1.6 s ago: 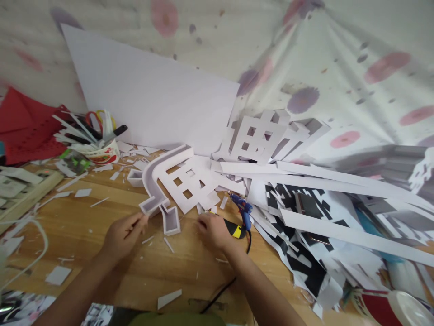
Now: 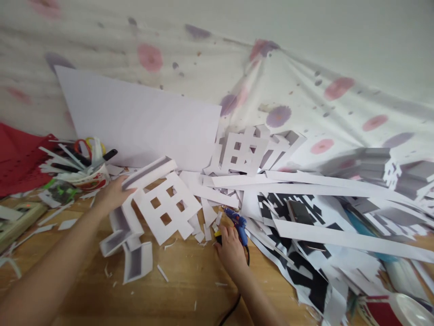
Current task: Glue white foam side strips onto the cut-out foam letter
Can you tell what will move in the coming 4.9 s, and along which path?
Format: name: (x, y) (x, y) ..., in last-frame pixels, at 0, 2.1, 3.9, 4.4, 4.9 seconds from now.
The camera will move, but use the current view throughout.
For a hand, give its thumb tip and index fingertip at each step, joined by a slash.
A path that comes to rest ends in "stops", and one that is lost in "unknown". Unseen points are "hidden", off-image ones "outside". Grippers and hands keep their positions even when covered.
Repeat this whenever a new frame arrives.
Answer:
white cut-out foam letter: (151, 208) (157, 232) stops
long white foam strip with pointed end: hidden (283, 184) (174, 184) (140, 193) (131, 212)
black and yellow utility knife: (219, 235) (224, 251) stops
left hand: (136, 187)/(129, 178) (149, 204)/(147, 195) unknown
right hand: (219, 243)/(218, 229) (211, 187)/(219, 179) (195, 199)/(191, 179) (153, 221)/(145, 196) (140, 252)/(141, 221)

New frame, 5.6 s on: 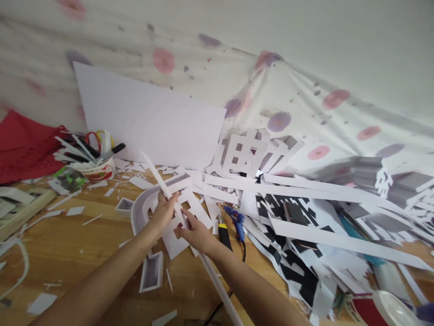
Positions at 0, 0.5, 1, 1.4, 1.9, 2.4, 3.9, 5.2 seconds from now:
white cut-out foam letter: (166, 226) (166, 226) (166, 226) (165, 211) (165, 209) (165, 205) (165, 206) (172, 210)
long white foam strip with pointed end: (186, 226) (189, 252) (191, 268) (194, 278) (198, 275) (198, 262) (191, 260) (207, 264)
left hand: (176, 192)/(172, 190) (170, 202)/(163, 188) unknown
right hand: (177, 233)/(179, 211) (177, 258)/(179, 223) (173, 230)/(170, 227) (164, 230)/(162, 224) (169, 228)/(168, 224) (170, 226)/(173, 223) (168, 228)/(169, 226) (255, 259)/(251, 262)

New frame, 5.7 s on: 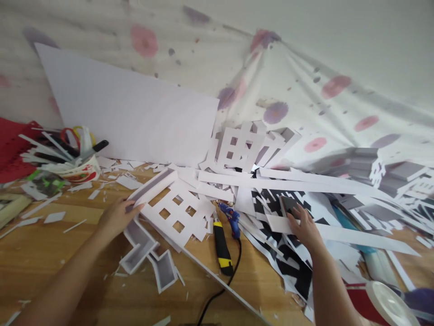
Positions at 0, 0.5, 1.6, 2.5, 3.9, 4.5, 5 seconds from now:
wide white foam strip: (340, 235) (340, 237) (336, 254) stops
smartphone: (290, 205) (290, 205) (293, 216) (294, 217) (293, 216) (293, 209) (294, 209)
right hand: (286, 214)/(289, 204) (282, 239)/(275, 218) (296, 224)/(295, 209) (301, 230)/(299, 216) (302, 230)/(320, 225) (283, 214)/(312, 207) (284, 215)/(313, 206)

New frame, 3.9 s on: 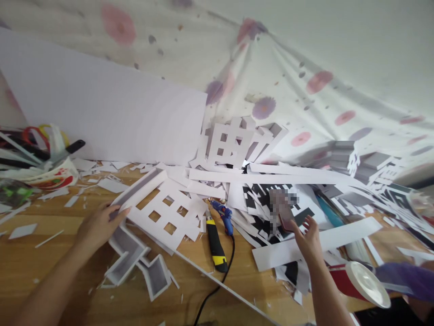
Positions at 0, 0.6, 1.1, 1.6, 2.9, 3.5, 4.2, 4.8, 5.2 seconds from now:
smartphone: (283, 208) (283, 202) (284, 202) (283, 202) (271, 202) stops
right hand: (291, 222)/(307, 215) (274, 207)/(299, 199) (274, 208)/(300, 198) (276, 205)/(296, 196) (290, 220)/(292, 203) (280, 204)/(279, 187) (273, 198)/(272, 184) (285, 213)/(283, 197) (284, 212)/(282, 196)

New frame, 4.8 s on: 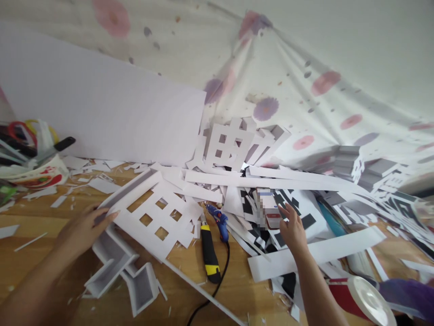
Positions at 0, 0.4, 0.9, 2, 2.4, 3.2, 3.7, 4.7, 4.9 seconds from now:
long white foam strip with pointed end: (186, 279) (187, 279) (186, 276) (141, 241) (141, 242) (141, 239) (140, 238) (208, 294) (210, 297)
right hand: (284, 221)/(283, 203) (282, 219)/(281, 202) (216, 237)/(204, 217) (144, 249)/(139, 241) (142, 246)/(145, 250) (144, 245)/(146, 248) (141, 246)/(145, 249) (170, 265)/(165, 259) (169, 266)/(164, 262)

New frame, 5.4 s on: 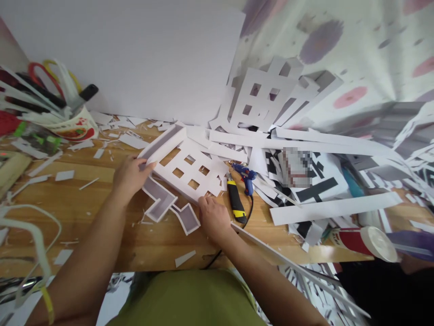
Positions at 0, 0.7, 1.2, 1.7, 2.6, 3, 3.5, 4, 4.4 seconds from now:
left hand: (154, 163)/(150, 164) (155, 163)/(149, 164) (154, 163)/(149, 164) (144, 157)/(147, 162) (153, 165)/(151, 165) (153, 165)/(150, 167) (153, 164)/(151, 166) (153, 164)/(151, 165) (145, 157)/(148, 163)

